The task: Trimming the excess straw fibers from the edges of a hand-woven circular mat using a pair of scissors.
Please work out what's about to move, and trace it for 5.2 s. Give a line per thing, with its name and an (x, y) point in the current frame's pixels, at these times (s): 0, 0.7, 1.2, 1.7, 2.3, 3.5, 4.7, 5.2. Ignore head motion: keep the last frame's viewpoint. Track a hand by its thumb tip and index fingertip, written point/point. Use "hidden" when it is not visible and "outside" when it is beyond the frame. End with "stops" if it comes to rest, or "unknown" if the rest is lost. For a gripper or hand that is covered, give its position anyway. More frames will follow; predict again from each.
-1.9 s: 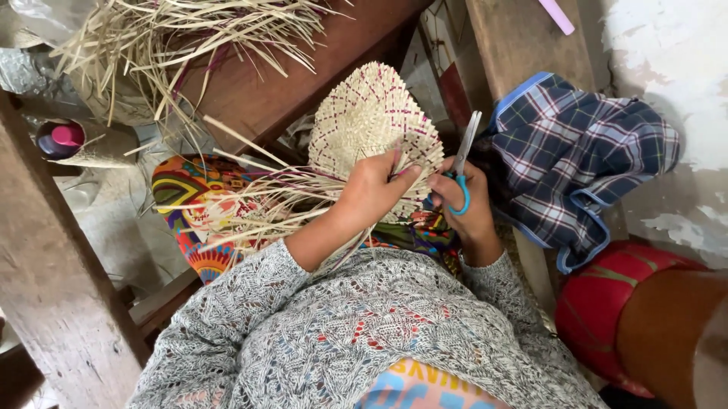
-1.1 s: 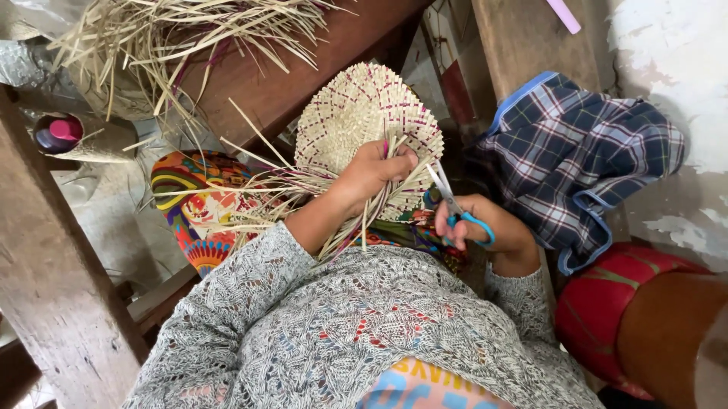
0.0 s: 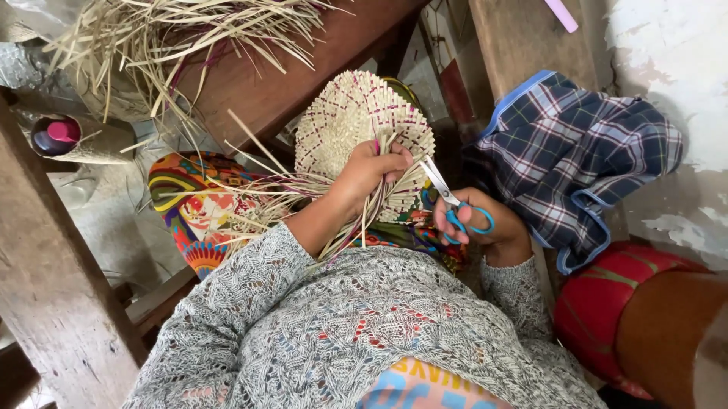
blue-handled scissors: (450, 200) (451, 208) (444, 196) (440, 190) (435, 184) (454, 164) (456, 159) (459, 157)
bunch of straw strands: (307, 195) (307, 195) (306, 195) (307, 192) (305, 193) outside hidden hidden
left hand: (410, 160)/(410, 157) (415, 171)/(415, 166) (416, 171)/(410, 164) (413, 172)/(411, 166) (412, 173)/(410, 168) outside (330, 149)/(386, 147) (412, 194)/(399, 174)
right hand: (464, 215)/(439, 227) (467, 210)/(441, 233) (473, 206)/(438, 226) (446, 206)/(433, 215) (441, 203)/(427, 208) (426, 170)/(437, 175) (426, 165)/(437, 169) (426, 162)/(434, 163)

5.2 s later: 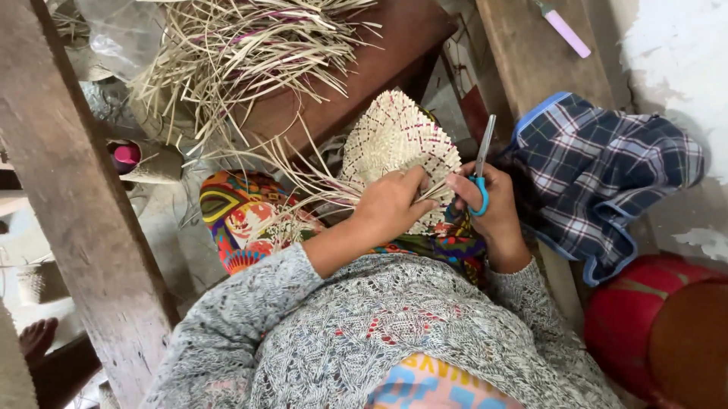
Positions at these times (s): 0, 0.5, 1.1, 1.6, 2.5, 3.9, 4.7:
blue-handled scissors: (479, 173) (481, 187) (490, 240) (476, 235) (470, 224) (489, 202) (493, 227)
bunch of straw strands: (324, 191) (334, 192) (342, 194) (341, 194) (341, 191) (339, 197) (342, 190)
left hand: (434, 206)/(422, 188) (450, 198)/(445, 192) (447, 203)/(447, 200) (448, 203)/(447, 201) (448, 201)/(449, 203) (449, 201)/(448, 198) (452, 200)/(450, 195)
right hand: (447, 177)/(455, 178) (454, 191)/(460, 193) (494, 268)/(471, 259) (490, 250)/(459, 260) (478, 233)/(455, 247) (461, 206)/(466, 202) (474, 245)/(469, 237)

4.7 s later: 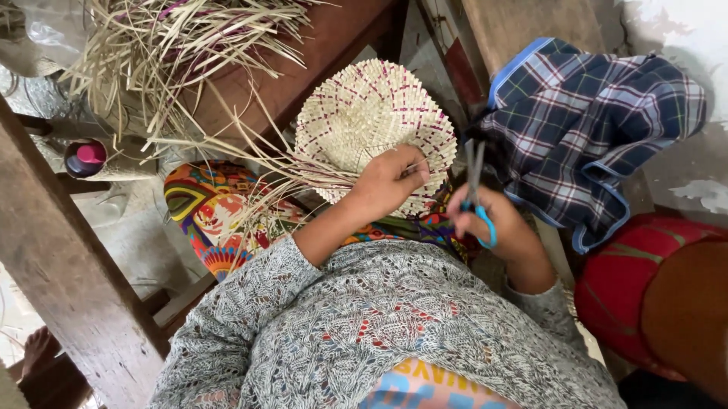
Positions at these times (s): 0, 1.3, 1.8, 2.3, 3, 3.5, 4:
blue-handled scissors: (473, 200) (448, 202) (450, 210) (446, 207) (472, 189) (474, 162) (472, 164)
left hand: (428, 174)/(426, 170) (425, 176)/(423, 177) (430, 186)/(423, 181) (429, 184)/(423, 184) (423, 173)/(423, 171) (421, 179)/(410, 173) (437, 183)/(431, 176)
right hand: (454, 222)/(450, 212) (440, 220)/(437, 226) (458, 223)/(436, 232) (450, 222)/(436, 231) (437, 199)/(448, 187) (447, 172)/(451, 163) (443, 174)/(450, 166)

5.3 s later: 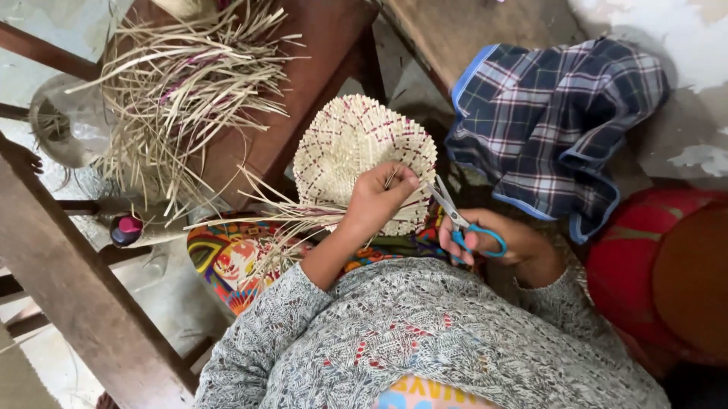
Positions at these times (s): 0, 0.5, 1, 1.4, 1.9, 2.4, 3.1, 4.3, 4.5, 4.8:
blue-handled scissors: (458, 220) (449, 216) (444, 209) (446, 210) (455, 186) (463, 174) (454, 165) (450, 177) stops
round woven straw mat: (365, 164) (365, 166) (365, 166) (364, 172) (366, 173) (373, 163) (366, 166) (364, 156) (366, 156) (367, 146)
bunch of straw strands: (305, 217) (301, 221) (301, 224) (297, 230) (301, 224) (296, 222) (297, 222) (289, 225) (290, 223) (292, 216)
left hand: (416, 182)/(414, 179) (417, 183)/(418, 181) (417, 186)/(418, 185) (417, 188)/(418, 188) (416, 190)/(414, 189) (400, 182)/(397, 178) (413, 198)/(409, 182) (414, 201)/(396, 190) (409, 200)/(404, 192) (413, 200)/(411, 193)
right hand: (470, 244)/(445, 244) (456, 231)/(436, 240) (441, 228)/(437, 232) (435, 226)/(443, 234) (426, 195)/(435, 190) (433, 178)/(443, 177) (429, 174)/(435, 169) (423, 185)/(428, 180) stops

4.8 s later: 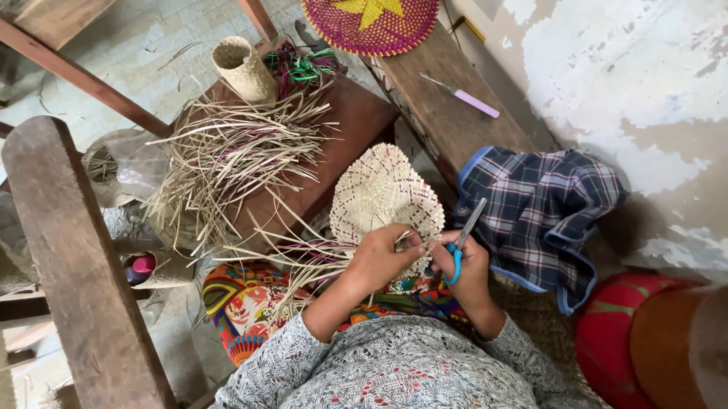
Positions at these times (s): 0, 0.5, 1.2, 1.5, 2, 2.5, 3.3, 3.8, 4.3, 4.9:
blue-handled scissors: (458, 244) (462, 234) (465, 286) (456, 285) (451, 276) (451, 276) (463, 252) (461, 254) (461, 255) (460, 282)
bunch of straw strands: (316, 260) (319, 256) (325, 258) (327, 260) (332, 262) (328, 263) (324, 263) (322, 264) (322, 259) (324, 267)
left hand: (422, 257)/(420, 251) (422, 253)/(420, 249) (421, 242)/(422, 238) (426, 244)/(426, 243) (431, 251)/(431, 250) (429, 251)/(430, 251) (425, 259)/(417, 248) (419, 256)/(419, 246) (422, 258)/(421, 252) (422, 247)/(424, 243)
right hand: (429, 246)/(434, 242) (434, 242)/(442, 234) (464, 308)/(449, 309) (455, 300)/(446, 310) (446, 294)/(444, 298) (444, 290)/(442, 295) (436, 257)/(445, 252) (437, 261)/(445, 257) (439, 262)/(447, 259) (461, 301)/(449, 304)

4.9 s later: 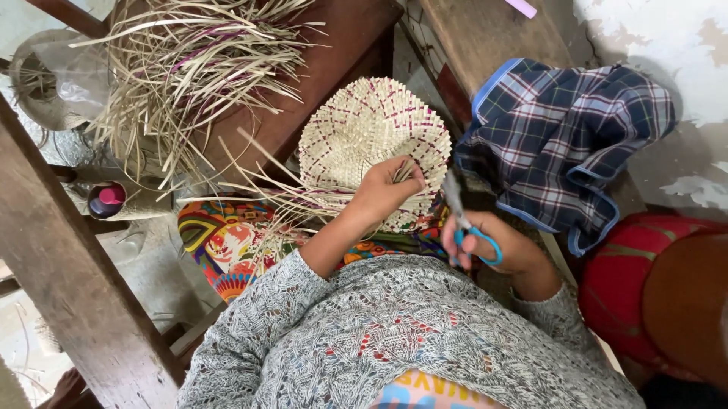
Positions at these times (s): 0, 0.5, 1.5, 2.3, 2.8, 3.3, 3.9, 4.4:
blue-handled scissors: (462, 222) (448, 216) (470, 195) (467, 187) (459, 230) (449, 214) (464, 211) (466, 187)
left hand: (423, 183)/(425, 177) (423, 189)/(424, 185) (418, 179)/(418, 181) (428, 191)/(428, 192) (424, 185)/(426, 180) (424, 188)/(425, 185) (424, 188)/(425, 186) (424, 199)/(416, 192)
right hand: (463, 243)/(447, 243) (455, 228)/(435, 237) (438, 202)/(450, 190) (440, 196)/(445, 191) (459, 254)/(452, 258) (453, 230)/(439, 237) (446, 226)/(450, 231) (435, 193)/(444, 188)

